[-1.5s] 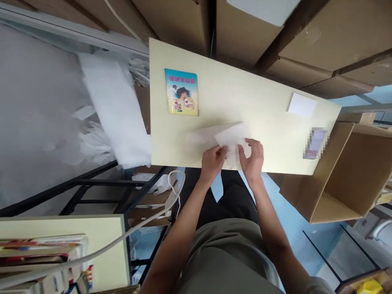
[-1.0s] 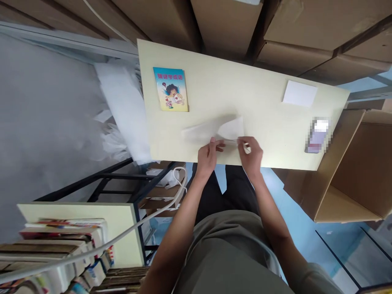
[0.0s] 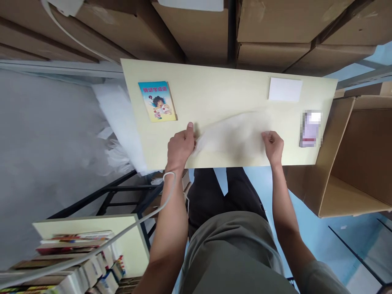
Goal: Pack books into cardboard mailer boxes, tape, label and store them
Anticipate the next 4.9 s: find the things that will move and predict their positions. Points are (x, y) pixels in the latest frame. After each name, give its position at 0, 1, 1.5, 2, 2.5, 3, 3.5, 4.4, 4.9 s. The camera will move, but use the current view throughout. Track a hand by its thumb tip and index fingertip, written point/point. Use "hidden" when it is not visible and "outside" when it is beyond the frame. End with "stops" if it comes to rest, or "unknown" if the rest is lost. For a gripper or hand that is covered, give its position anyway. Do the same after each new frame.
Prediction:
translucent white foam sheet: (233, 137) (243, 138) (234, 139) (232, 133) (224, 127) (226, 128) (226, 128) (226, 128) (225, 123)
small blue and yellow children's book: (157, 101) (157, 101) (157, 101) (157, 101) (157, 101) (157, 102) (151, 99) (246, 131) (245, 131)
left hand: (193, 124)/(194, 139) (203, 142)/(194, 145) (197, 142)/(192, 140) (192, 123)/(195, 121) (189, 126)/(191, 123) (165, 114)/(145, 111) (149, 107)/(143, 113) (236, 136)/(234, 136) (234, 137)/(233, 136)
right hand: (262, 132)/(264, 138) (277, 140)/(279, 147) (269, 134)/(270, 137) (273, 117)/(272, 126) (216, 126)/(225, 108) (188, 129)/(182, 111) (172, 125)/(171, 110) (257, 142)/(255, 141) (260, 140)/(257, 142)

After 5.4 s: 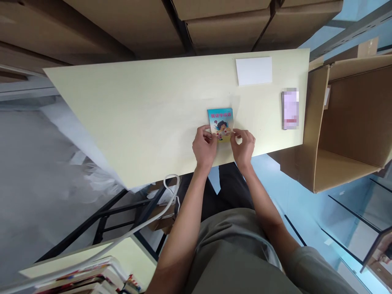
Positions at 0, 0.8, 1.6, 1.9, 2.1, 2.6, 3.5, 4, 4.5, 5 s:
translucent white foam sheet: (195, 121) (195, 118) (194, 124) (192, 126) (192, 126) (183, 124) (191, 132) (172, 137) (169, 141) (125, 139)
small blue and yellow children's book: (220, 124) (219, 121) (219, 126) (218, 126) (214, 127) (195, 130) (197, 134) (181, 141) (168, 142) (124, 144)
left hand: (213, 135)/(211, 128) (222, 124)/(223, 125) (211, 133)/(210, 131) (210, 137)/(213, 132) (210, 135)/(212, 134) (189, 126)/(185, 123) (189, 147)/(189, 137) (180, 147)/(182, 142) (164, 153)/(164, 145) (132, 149)/(133, 142)
right hand: (233, 133)/(231, 131) (231, 133)/(230, 130) (232, 130)/(230, 126) (230, 131)/(229, 124) (224, 136)/(223, 128) (198, 146)/(191, 136) (210, 136)/(212, 136) (184, 152)/(187, 147) (187, 143)/(190, 139) (140, 146)/(145, 144)

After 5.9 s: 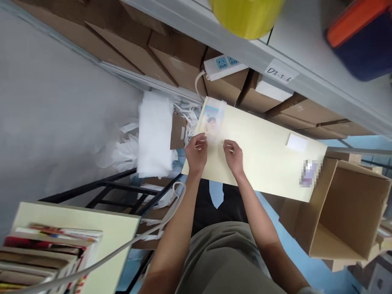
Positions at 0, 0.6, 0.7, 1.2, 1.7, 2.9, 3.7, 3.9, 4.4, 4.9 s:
small cardboard mailer box: hidden hidden hidden hidden hidden hidden (315, 234) (284, 205) (271, 191) (277, 177)
left hand: (204, 141)/(205, 134) (102, 278)/(100, 255) outside unknown
right hand: (225, 144)/(224, 142) (154, 241)/(163, 214) outside/(98, 275) outside outside unknown

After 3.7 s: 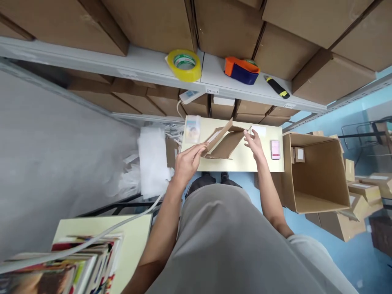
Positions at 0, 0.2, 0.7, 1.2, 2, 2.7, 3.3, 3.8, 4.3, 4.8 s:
small cardboard mailer box: (225, 141) (216, 139) (219, 143) (227, 141) (236, 140) (236, 143) (234, 141) (232, 142) (236, 143) (237, 144)
left hand: (202, 150)/(208, 147) (200, 145)/(207, 145) (213, 132)/(216, 134) (211, 143)/(207, 139) (217, 151)/(208, 136) (221, 148)/(221, 138) (220, 138)/(217, 137) (219, 139)/(219, 143) (225, 143)/(221, 145) (225, 143)/(220, 142)
right hand: (244, 131)/(250, 128) (241, 142)/(245, 136) (228, 160)/(237, 160) (240, 152)/(244, 151) (243, 149)/(248, 134) (245, 150)/(247, 145) (246, 143)/(247, 142) (242, 143)/(244, 140) (245, 143)/(247, 142) (246, 142)/(245, 143)

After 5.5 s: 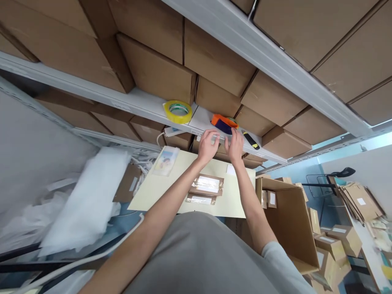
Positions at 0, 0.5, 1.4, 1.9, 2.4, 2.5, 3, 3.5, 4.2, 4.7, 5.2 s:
orange and blue tape dispenser: (224, 123) (222, 126) (216, 179) (208, 188) (209, 193) (209, 193) (218, 192) (217, 184) stops
left hand: (219, 136)/(220, 136) (209, 152)/(211, 152) (209, 190)/(207, 186) (209, 176)/(208, 177) (208, 182)/(204, 184) (207, 182)/(203, 184) (195, 179)/(192, 180) (191, 181)/(188, 183) (194, 182)/(190, 186) (194, 184)/(191, 186) (191, 181)/(190, 179)
right hand: (226, 137)/(229, 128) (222, 133)/(226, 127) (210, 187)/(208, 182) (206, 199)/(208, 195) (209, 198)/(211, 200) (209, 196)/(212, 200) (217, 194)/(222, 199) (214, 186)/(221, 189) (213, 188)/(221, 190) stops

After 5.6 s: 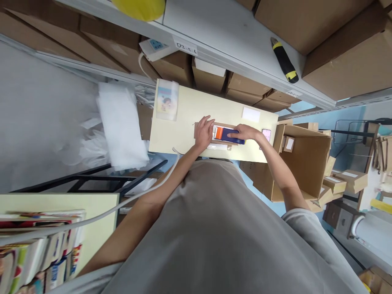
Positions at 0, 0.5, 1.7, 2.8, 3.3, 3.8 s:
orange and blue tape dispenser: (229, 135) (229, 136) (258, 140) (248, 137) stops
left hand: (214, 122)/(217, 121) (211, 124)/(215, 120) (212, 124)/(213, 121) (214, 124)/(213, 121) (221, 135)/(203, 123) unknown
right hand: (225, 138)/(233, 139) (226, 138)/(233, 139) (254, 142)/(263, 144) (246, 140)/(247, 140) (226, 133)/(240, 129) (239, 137)/(241, 134)

